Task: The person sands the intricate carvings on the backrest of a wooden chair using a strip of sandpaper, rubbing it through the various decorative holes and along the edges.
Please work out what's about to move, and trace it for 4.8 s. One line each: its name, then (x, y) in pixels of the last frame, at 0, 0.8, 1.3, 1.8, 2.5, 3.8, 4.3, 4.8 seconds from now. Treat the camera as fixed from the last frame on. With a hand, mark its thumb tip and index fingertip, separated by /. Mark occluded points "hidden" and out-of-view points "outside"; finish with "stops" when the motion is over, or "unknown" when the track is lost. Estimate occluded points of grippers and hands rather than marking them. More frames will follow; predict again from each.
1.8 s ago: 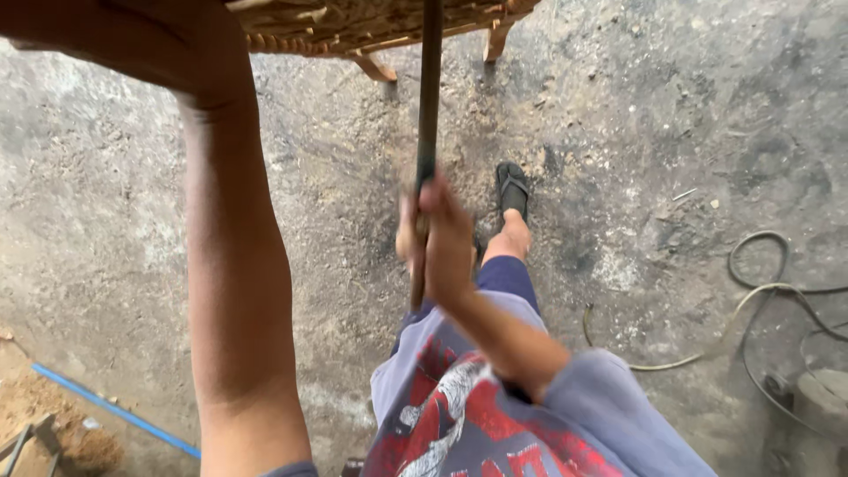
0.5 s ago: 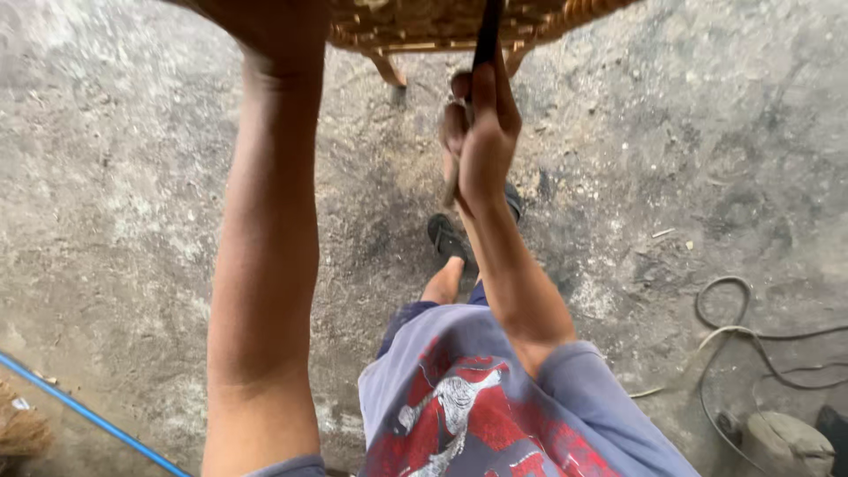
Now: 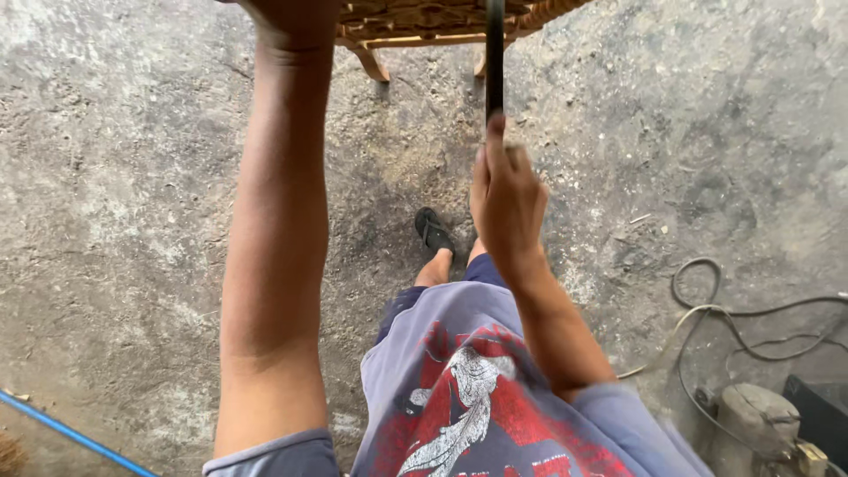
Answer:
stick wrapped in dark sandpaper: (494, 106) (600, 294) (576, 230) (531, 195) (507, 150) (499, 55) (480, 116) (498, 31)
right hand: (480, 154)/(498, 122) (593, 334)/(607, 312) (585, 286)/(594, 256) (556, 254)/(557, 223) (500, 219)/(514, 193) (490, 97)/(509, 54) (469, 160)/(486, 123) (487, 77)/(504, 42)

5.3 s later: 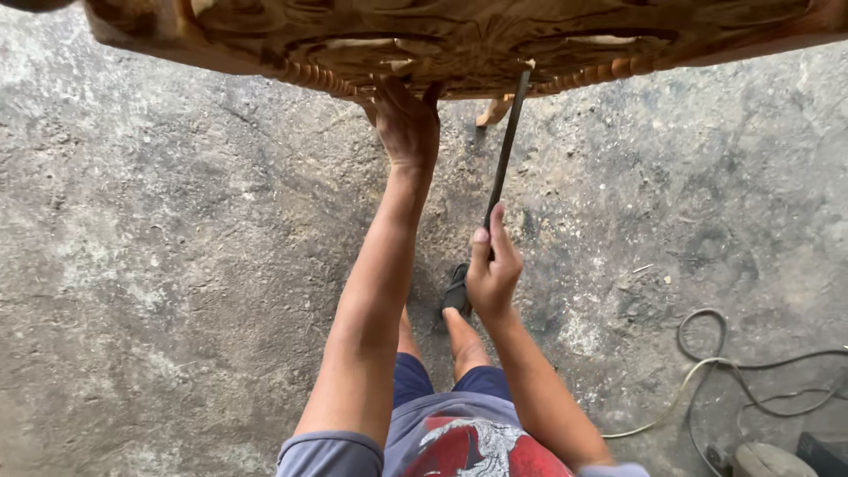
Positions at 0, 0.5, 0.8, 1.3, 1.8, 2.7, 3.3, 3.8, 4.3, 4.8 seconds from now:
stick wrapped in dark sandpaper: (501, 175) (519, 117) (516, 156) (529, 106) (548, 158) (528, 135) (513, 159) (539, 142) (529, 123) (534, 146)
left hand: (447, 79)/(389, 66) (439, 89)/(376, 82) (447, 79)/(389, 62) (459, 89)/(418, 60) (451, 72)/(384, 55) (452, 68)/(385, 51) (455, 69)/(394, 52) (448, 72)/(391, 57) (456, 69)/(392, 52) (448, 48)/(400, 35)
right hand: (485, 215)/(504, 185) (506, 143)/(529, 113) (508, 190)/(516, 163) (517, 141)/(525, 117) (551, 189)/(534, 161) (517, 175)/(527, 142) (497, 197)/(517, 168) (550, 167)/(536, 138) (528, 160)/(527, 130) (522, 194)/(541, 164)

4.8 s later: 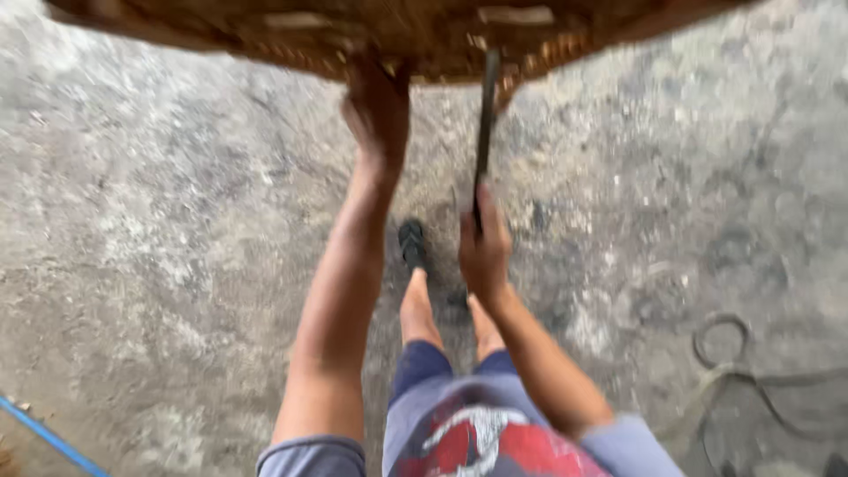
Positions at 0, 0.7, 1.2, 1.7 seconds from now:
stick wrapped in dark sandpaper: (482, 159) (470, 135) (449, 145) (453, 112)
left hand: (416, 58)/(369, 40) (442, 163)/(389, 114) (443, 184)/(444, 154) (458, 141)/(455, 113)
right hand: (469, 204)/(486, 177) (468, 151)/(470, 122) (513, 140)/(542, 104) (643, 6)/(727, 5)

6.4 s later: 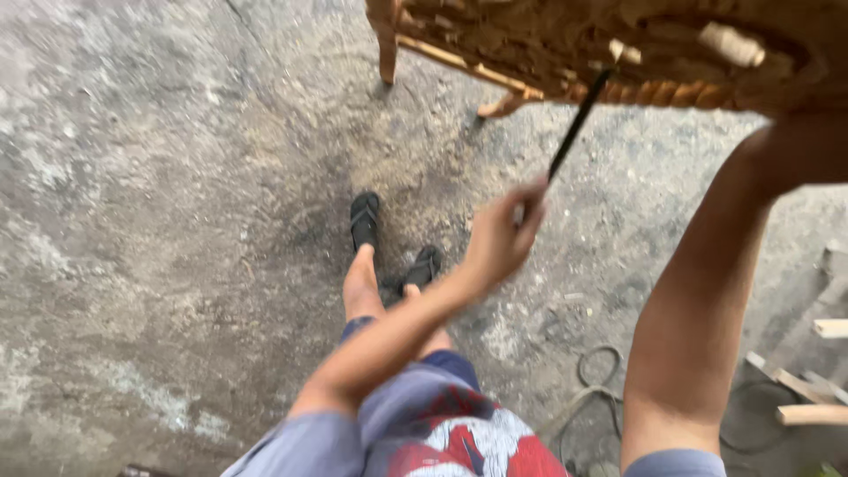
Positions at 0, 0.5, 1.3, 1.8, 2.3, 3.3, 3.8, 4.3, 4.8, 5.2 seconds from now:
stick wrapped in dark sandpaper: (559, 156) (586, 128) (570, 170) (543, 278) (607, 315) (550, 291) (554, 239) (563, 187) (494, 251) (510, 205)
left hand: (543, 204)/(546, 185) (572, 167)/(575, 146) (551, 210)/(552, 183) (506, 339)/(506, 316) outside (601, 271)/(586, 227) (584, 182)/(564, 180) (531, 185)/(507, 149) (478, 198)/(497, 194) (528, 145)/(525, 155)

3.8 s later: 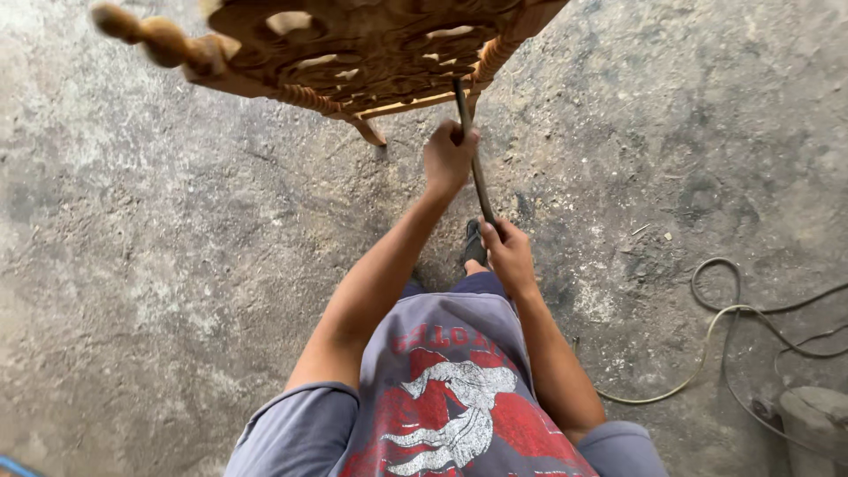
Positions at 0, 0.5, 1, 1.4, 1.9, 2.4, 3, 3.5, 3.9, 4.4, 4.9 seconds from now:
stick wrapped in dark sandpaper: (480, 183) (459, 144) (444, 215) (426, 177) (438, 175) (440, 213) (458, 226) (463, 232) (464, 241) (461, 251) (460, 252)
left hand: (475, 132)/(463, 139) (438, 156)/(413, 143) (406, 185)/(425, 176) (407, 134)/(414, 140) (420, 127)/(424, 122) (415, 191)/(412, 186) (412, 214)/(409, 209) (422, 249)/(428, 223) (416, 247)/(421, 233) (415, 256)/(415, 250) (415, 254)/(420, 242)
right hand: (484, 224)/(479, 230) (460, 162)/(454, 172) (466, 245)/(453, 249) (441, 225)/(434, 225) (444, 230)/(454, 213) (457, 238)/(460, 226) (445, 245)/(448, 228) (468, 240)/(461, 232) (463, 245)/(458, 237) (453, 257)/(450, 246) (450, 255)/(441, 236)

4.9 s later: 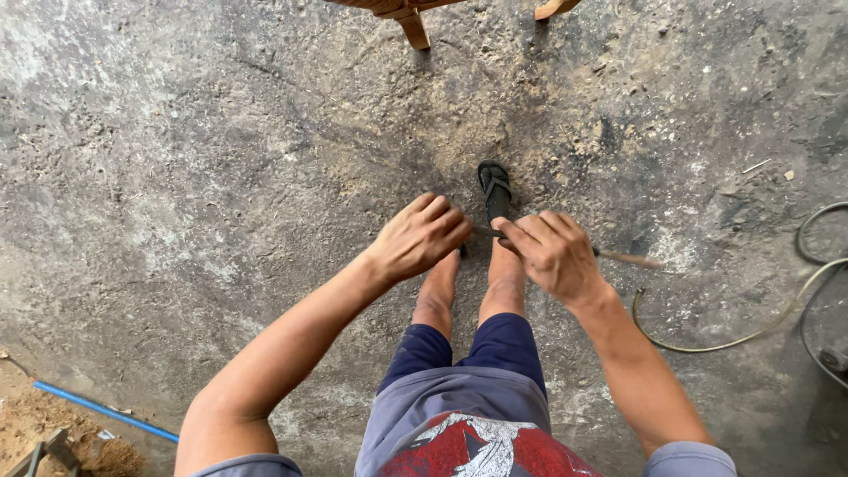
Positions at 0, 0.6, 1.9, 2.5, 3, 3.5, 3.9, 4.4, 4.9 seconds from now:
stick wrapped in dark sandpaper: (522, 238) (506, 218) (462, 11) (474, 36) (465, 77) (471, 64) outside (442, 77) (441, 64)
left hand: (457, 239)/(464, 223) (501, 213)/(484, 149) (417, 40)/outside outside outside outside/(394, 0) outside outside outside
right hand: (507, 241)/(496, 217) (511, 240)/(509, 238) (460, 63)/(468, 2) (473, 102)/(472, 42) (458, 129)/(454, 93) (472, 102)/(475, 58) (455, 82)/(451, 25) (445, 129)/(449, 79) (433, 126)/(444, 80)

